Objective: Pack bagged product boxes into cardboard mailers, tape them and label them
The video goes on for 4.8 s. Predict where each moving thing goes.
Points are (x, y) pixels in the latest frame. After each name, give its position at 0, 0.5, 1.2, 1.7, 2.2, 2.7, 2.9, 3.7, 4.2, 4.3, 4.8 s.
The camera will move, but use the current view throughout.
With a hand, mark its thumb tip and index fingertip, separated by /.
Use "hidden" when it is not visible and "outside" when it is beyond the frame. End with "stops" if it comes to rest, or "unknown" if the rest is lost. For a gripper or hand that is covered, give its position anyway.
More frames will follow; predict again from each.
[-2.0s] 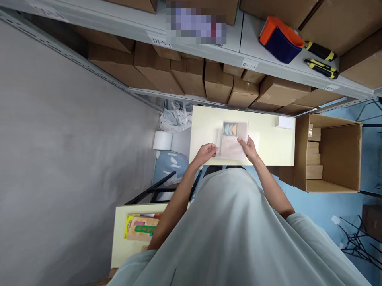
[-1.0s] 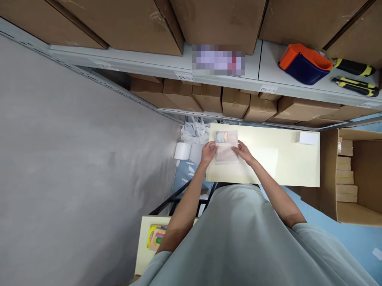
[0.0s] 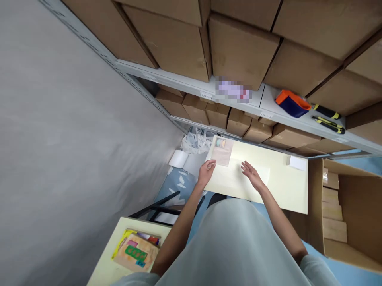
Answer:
cardboard mailer box with white label: hidden hidden hidden hidden hidden outside hidden outside (259, 214) (263, 201) (273, 178)
left hand: (216, 163)/(216, 162) (206, 224)/(204, 222) outside outside unknown
right hand: (243, 167)/(243, 160) (234, 206)/(226, 199) outside unknown

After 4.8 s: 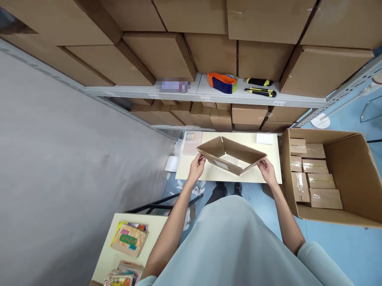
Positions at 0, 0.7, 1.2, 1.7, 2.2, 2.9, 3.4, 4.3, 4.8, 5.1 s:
cardboard mailer box with white label: (232, 156) (235, 159) (215, 149) (223, 147) (228, 147) (227, 146) (224, 149) (225, 145) (224, 143) (223, 142)
left hand: (207, 157)/(207, 153) (214, 153)/(215, 153) (195, 150)/(195, 151) (205, 151)/(205, 152) (213, 154)/(212, 153) (214, 158)/(213, 155) (220, 156)/(219, 151) (214, 151)/(216, 144) (214, 146)/(216, 143) (214, 146)/(215, 142)
right hand: (257, 163)/(257, 160) (252, 165)/(254, 171) (239, 150)/(240, 159) (246, 149)/(245, 154) (248, 146)/(251, 144) (247, 148)/(249, 142) (238, 155)/(239, 148) (245, 151)/(245, 143) stops

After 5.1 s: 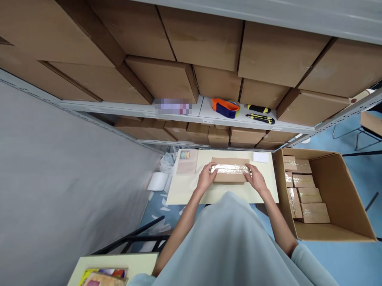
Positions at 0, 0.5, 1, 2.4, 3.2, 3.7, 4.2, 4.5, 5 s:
orange and blue tape dispenser: (226, 107) (226, 107) (223, 107) (234, 174) (239, 181) (238, 183) (233, 185) (231, 193) (237, 191)
left hand: (216, 169)/(217, 165) (215, 151)/(217, 147) (219, 121)/(220, 116) (222, 180)/(219, 169) (221, 186)/(227, 179) (221, 186)/(227, 182) (218, 183)/(220, 186) (215, 182)/(215, 186) (207, 179)/(208, 182)
right hand: (245, 172)/(245, 164) (238, 149)/(239, 141) (227, 112)/(227, 108) (230, 182)/(230, 174) (240, 190)/(238, 186) (240, 192)/(238, 187) (232, 198)/(236, 190) (229, 202)/(235, 197) (235, 197)/(245, 199)

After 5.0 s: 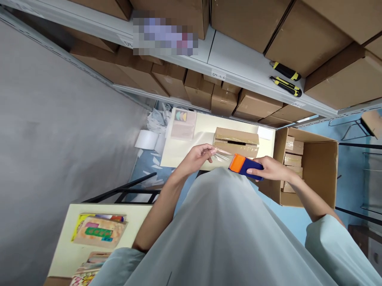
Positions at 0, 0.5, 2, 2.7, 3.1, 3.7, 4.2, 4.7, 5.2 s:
cardboard mailer box with white label: (236, 143) (236, 143) hidden (239, 142) (239, 153) (236, 155) stops
orange and blue tape dispenser: (246, 166) (247, 143) (248, 149) (247, 148) (251, 157) (258, 161) (278, 164) (274, 162) (266, 162)
left hand: (217, 150)/(215, 153) (210, 137)/(207, 141) unknown
right hand: (246, 173)/(254, 175) (245, 147)/(254, 148) (241, 153)/(254, 154) (241, 151)/(251, 153) (246, 159)/(256, 162) (255, 164)/(262, 167) (279, 167)/(282, 169) (270, 164)/(278, 167) (262, 163)/(263, 164)

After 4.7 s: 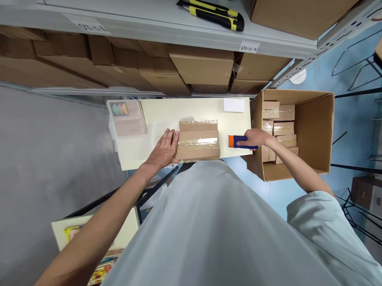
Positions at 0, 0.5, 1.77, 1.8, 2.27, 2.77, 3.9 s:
orange and blue tape dispenser: (242, 141) (237, 142) outside outside outside stops
left hand: (181, 157)/(178, 132) (185, 160)/(179, 132) (124, 56)/(112, 16) (126, 59)/(114, 21) (160, 127)/(151, 108) (186, 148)/(167, 136) (178, 145)/(180, 146)
right hand: (234, 146)/(248, 146) (230, 145)/(234, 146) outside outside (175, 72)/(177, 44) (214, 150)/(220, 136) (215, 142)/(222, 136)

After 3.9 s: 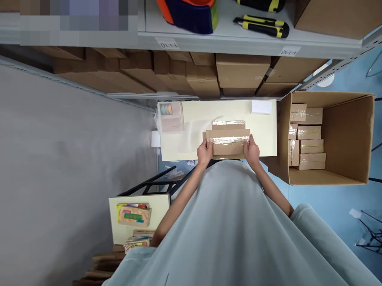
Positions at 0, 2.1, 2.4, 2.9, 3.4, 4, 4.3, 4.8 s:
cardboard mailer box with white label: (227, 141) (216, 123) (216, 119) (217, 119) (220, 122) (208, 119) stops
left hand: (213, 139)/(213, 141) (186, 126)/(197, 128) (189, 123)/(188, 118) (186, 127)/(188, 119) (197, 127)/(197, 122) (160, 124)/(162, 120) (157, 123)/(156, 119) (165, 124)/(164, 119)
right hand: (245, 138)/(250, 133) (241, 129)/(239, 129) (231, 127)/(245, 117) (252, 127)/(255, 118) (247, 128)/(247, 125) (182, 117)/(184, 109) (163, 125)/(170, 116) (167, 119)/(174, 120)

